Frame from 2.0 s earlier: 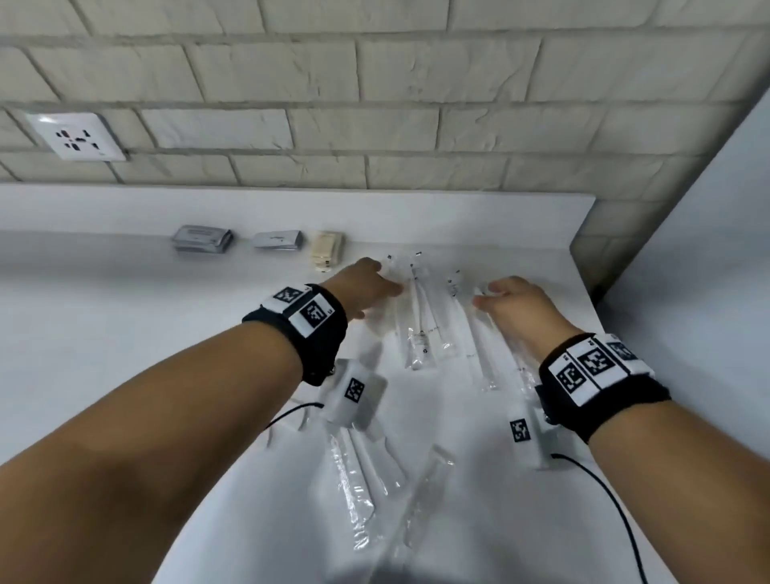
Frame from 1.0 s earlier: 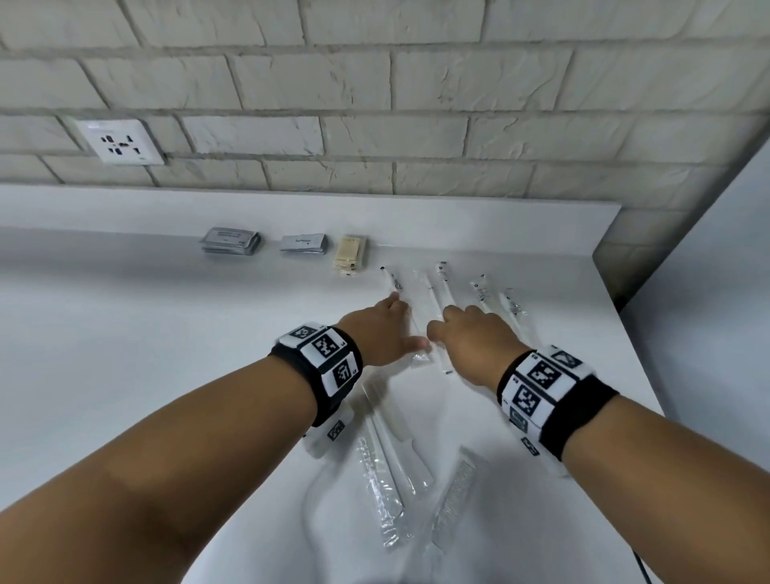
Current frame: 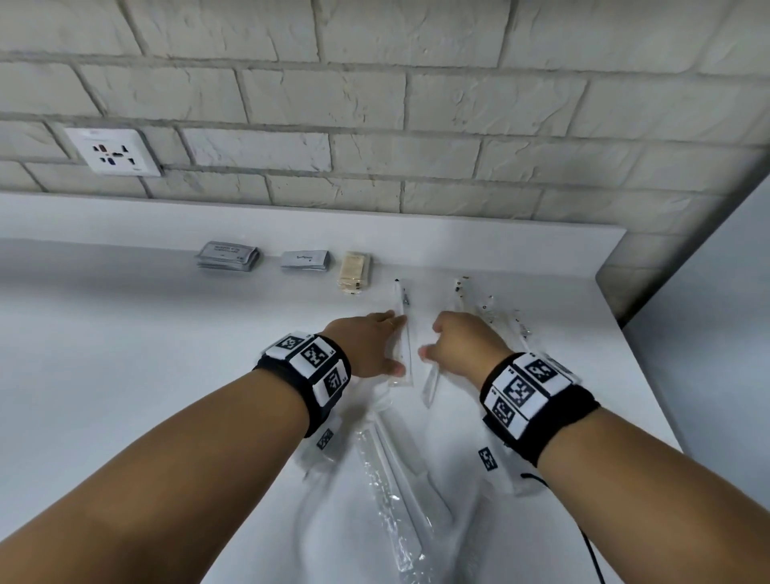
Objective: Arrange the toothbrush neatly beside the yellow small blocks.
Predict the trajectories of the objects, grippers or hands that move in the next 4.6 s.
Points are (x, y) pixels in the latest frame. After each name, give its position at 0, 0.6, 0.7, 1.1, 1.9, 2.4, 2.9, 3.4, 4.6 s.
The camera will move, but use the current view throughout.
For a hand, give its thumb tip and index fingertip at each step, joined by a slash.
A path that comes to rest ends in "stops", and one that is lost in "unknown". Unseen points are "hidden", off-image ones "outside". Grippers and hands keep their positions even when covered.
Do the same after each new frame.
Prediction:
wrapped white toothbrush: (436, 367) (432, 328) (429, 327) (411, 318) (411, 301) stops
wrapped white toothbrush: (466, 301) (466, 301) (466, 301) (466, 301) (459, 314) (424, 312) (427, 312) (427, 300) (427, 300)
wrapped white toothbrush: (492, 313) (492, 313) (492, 313) (492, 313) (492, 313) (492, 313) (492, 313) (517, 343) (445, 310)
left hand: (407, 368)/(404, 310) (408, 357)/(403, 304) (411, 360)/(404, 306) (396, 351)/(402, 300) (421, 351)/(424, 304) (417, 337)/(417, 296) (417, 345)/(414, 291) (443, 353)/(449, 294) (434, 365)/(439, 306)
right hand: (426, 347)/(439, 331) (455, 336)/(441, 326) (446, 346)/(435, 332) (415, 322)/(421, 327) (463, 338)/(469, 339) (434, 332)/(441, 320) (432, 323)/(434, 296) (512, 308)/(513, 318) (451, 316)/(446, 296)

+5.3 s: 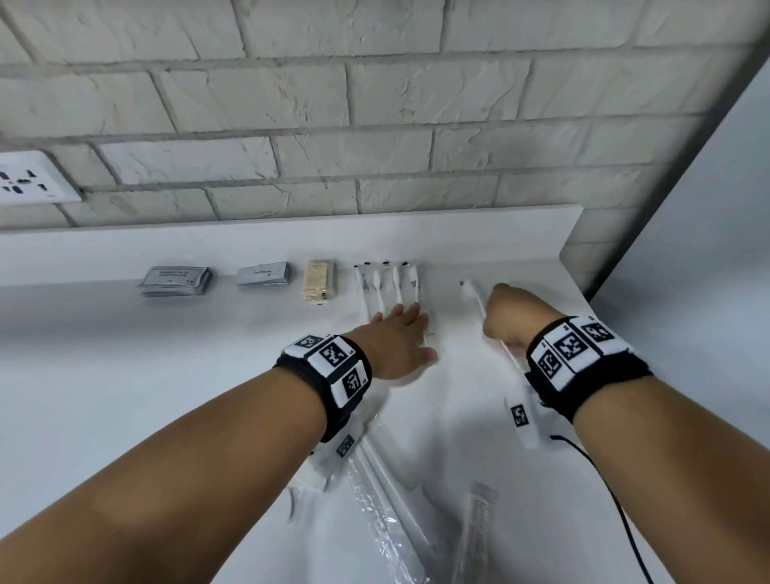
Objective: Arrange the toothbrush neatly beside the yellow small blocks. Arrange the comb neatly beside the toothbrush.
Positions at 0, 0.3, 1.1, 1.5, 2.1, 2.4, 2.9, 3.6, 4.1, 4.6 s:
wrapped white toothbrush: (491, 325) (436, 312) (423, 292) (429, 286) (439, 298) stops
wrapped white comb: (313, 479) (313, 479) (313, 479) (313, 479) (313, 479) (278, 486) (253, 506) (260, 496) (306, 494) (429, 467)
wrapped white comb: (284, 503) (284, 503) (284, 503) (284, 503) (284, 503) (284, 503) (233, 532) (263, 500) (313, 501) (412, 489)
wrapped white comb: (385, 518) (385, 518) (385, 518) (385, 518) (385, 518) (385, 518) (385, 518) (343, 511) (473, 578) (402, 517)
wrapped white comb: (411, 494) (411, 494) (411, 494) (411, 494) (411, 494) (411, 494) (393, 476) (364, 533) hidden hidden
wrapped white comb: (475, 536) (475, 536) (475, 536) (475, 536) (475, 536) (475, 536) (475, 536) (475, 536) (475, 536) (482, 519)
left hand: (436, 352)/(424, 313) (433, 350)/(423, 313) (394, 366)/(375, 297) (398, 367)/(383, 298) (339, 391)/(339, 352) (264, 487)/(261, 469) (250, 510)/(236, 483) (237, 527)/(224, 499) (287, 515)/(273, 503) (435, 474)/(395, 482)
right hand: (502, 322)/(497, 303) (471, 309)/(463, 293) (402, 350)/(405, 295) (398, 351)/(404, 299) (410, 388)/(409, 348) (392, 492)/(417, 475) (388, 496)/(418, 483) (336, 539)/(372, 542) outside/(452, 552) outside

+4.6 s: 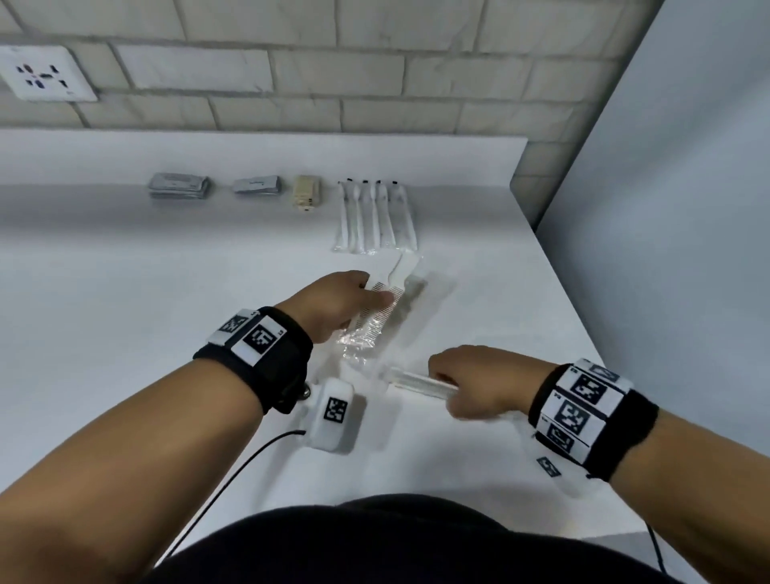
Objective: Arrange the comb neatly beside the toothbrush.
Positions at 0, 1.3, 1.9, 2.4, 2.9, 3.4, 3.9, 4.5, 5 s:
wrapped white comb: (387, 289) (475, 259) (469, 243) (450, 252) (431, 241) hidden hidden (451, 234) (451, 234)
wrapped white comb: (375, 311) (487, 320) stops
wrapped white comb: (367, 325) (478, 318) stops
wrapped white comb: hidden (505, 316) (505, 316) (505, 316) (505, 316) (505, 316) (505, 316) (505, 312) (513, 268)
wrapped white comb: (433, 385) (468, 232) (475, 234) (463, 231) (455, 222) (458, 221) (461, 218) (484, 208) (484, 208)
left hand: (392, 298)/(363, 301) (459, 272)/(452, 254) (459, 221)/(470, 232) (469, 255)/(441, 219) (447, 242)/(437, 209) (450, 243)/(431, 216) (447, 243)/(431, 225) (456, 234)/(439, 211) (451, 228)/(450, 206)
right hand: (455, 402)/(447, 392) (480, 238)/(472, 229) (500, 246)/(473, 240) (490, 239)/(463, 228) (476, 235)/(457, 217) (463, 237)/(456, 220) (463, 239)/(457, 218) (478, 272)/(497, 260) (491, 256)/(503, 253)

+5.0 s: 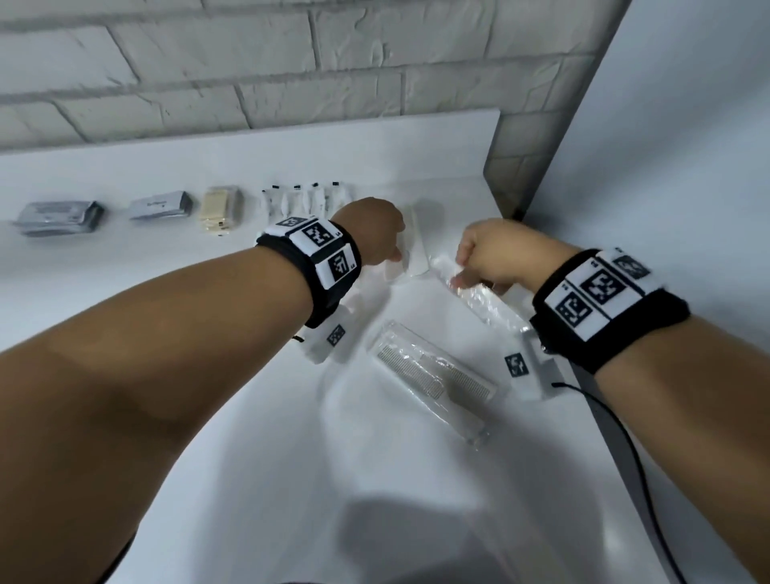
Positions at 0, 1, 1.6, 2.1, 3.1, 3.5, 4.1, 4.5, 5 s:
wrapped white comb: (443, 368) (443, 368) (450, 374) (447, 368) (476, 240) (469, 233) stops
wrapped white comb: (428, 390) (428, 390) (428, 390) (428, 390) (428, 390) (428, 390) (428, 390) (420, 381) (490, 219)
wrapped white comb: (481, 299) (442, 238) (448, 239) stops
left hand: (401, 248)/(400, 214) (427, 250)/(424, 224) (410, 229)/(408, 215) (401, 227)/(401, 218) (440, 234)/(437, 214) (448, 246)/(436, 228) (446, 241)/(434, 222) (420, 219)/(410, 206) (424, 212)/(424, 201)
right hand: (450, 289)/(467, 279) (444, 254)/(432, 213) (405, 338)/(435, 311) (426, 368)/(449, 361) (470, 224)/(483, 214) (466, 245)/(456, 214) (463, 224)/(473, 203) (406, 401)/(427, 372) (478, 228)/(482, 223)

